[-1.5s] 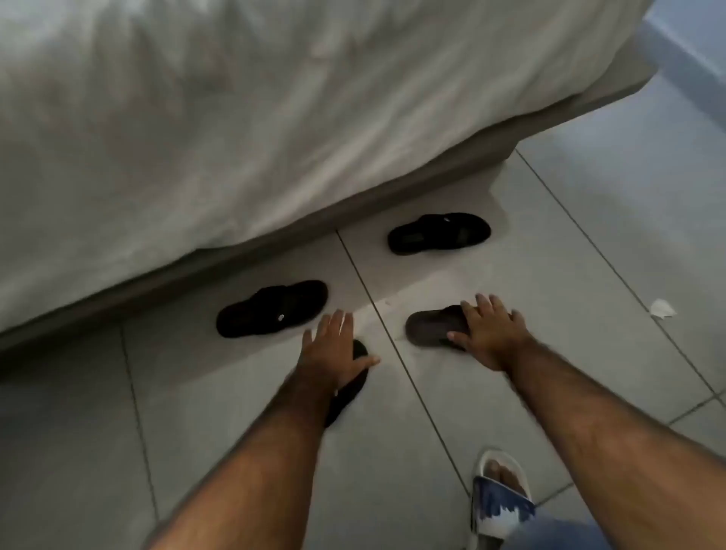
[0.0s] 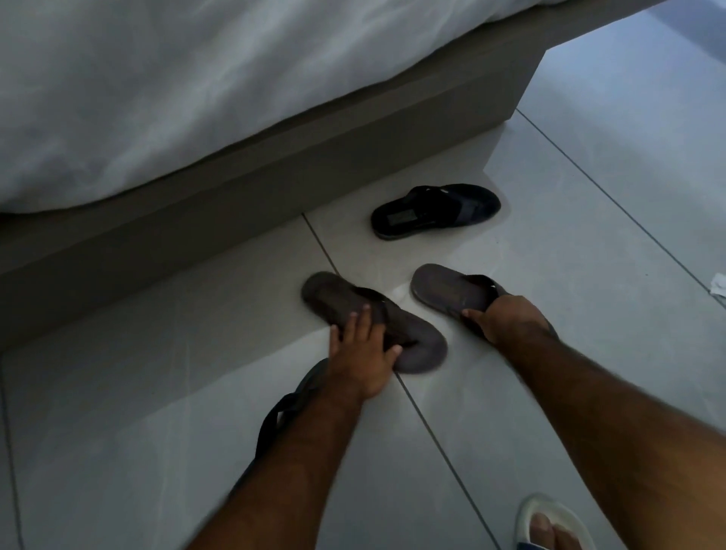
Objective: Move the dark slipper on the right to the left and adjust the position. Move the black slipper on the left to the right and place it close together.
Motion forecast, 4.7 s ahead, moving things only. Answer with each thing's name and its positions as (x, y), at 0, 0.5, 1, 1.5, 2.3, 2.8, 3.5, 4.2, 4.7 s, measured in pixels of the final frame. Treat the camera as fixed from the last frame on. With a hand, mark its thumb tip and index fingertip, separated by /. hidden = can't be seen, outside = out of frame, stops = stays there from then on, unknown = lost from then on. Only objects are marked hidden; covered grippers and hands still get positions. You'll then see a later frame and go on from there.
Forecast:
brown flip-flop: (373, 321) (458, 327) (443, 329) stops
brown flip-flop: (479, 304) (493, 295) (493, 303) stops
black flip-flop: (436, 210) (436, 210) (435, 210) (373, 225) (292, 283) (288, 289) (271, 302) (288, 318) (289, 318)
black flip-flop: (284, 431) (284, 431) (287, 442) (276, 431) (267, 386) (244, 347) (204, 332) (219, 350) (224, 346)
left hand: (397, 342)/(380, 313) (482, 362)/(463, 323) (358, 383)/(315, 370) (340, 395)/(305, 372) (299, 397)/(269, 383) (279, 361)/(254, 324) (235, 353)/(219, 294) (259, 356)/(227, 311) (269, 349)/(225, 311)
right hand: (465, 309)/(499, 313) (477, 300)/(517, 313) (405, 232)/(436, 198) (345, 267)/(364, 227) (313, 289)/(313, 262) (305, 331)/(305, 292) (272, 353)/(268, 286) (290, 372)/(282, 304) (292, 374)/(283, 305)

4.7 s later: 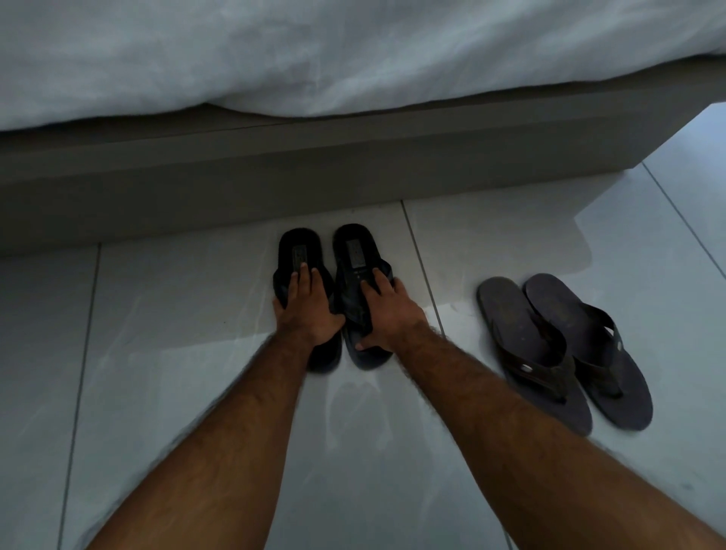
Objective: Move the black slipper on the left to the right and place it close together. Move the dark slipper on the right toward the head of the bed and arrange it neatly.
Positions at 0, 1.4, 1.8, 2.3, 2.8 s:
brown flip-flop: (533, 355) (515, 328) (490, 281) (484, 252) (486, 258)
brown flip-flop: (590, 349) (567, 322) (539, 281) (527, 245) (529, 249)
left hand: (343, 317)/(311, 268) (523, 368)/(518, 332) (489, 321)/(490, 264) (479, 290)/(482, 236) (481, 295)/(485, 241)
right hand: (358, 347)/(366, 280) (584, 344)/(597, 302) (544, 308)/(544, 272) (527, 271)/(530, 235) (526, 275)/(530, 237)

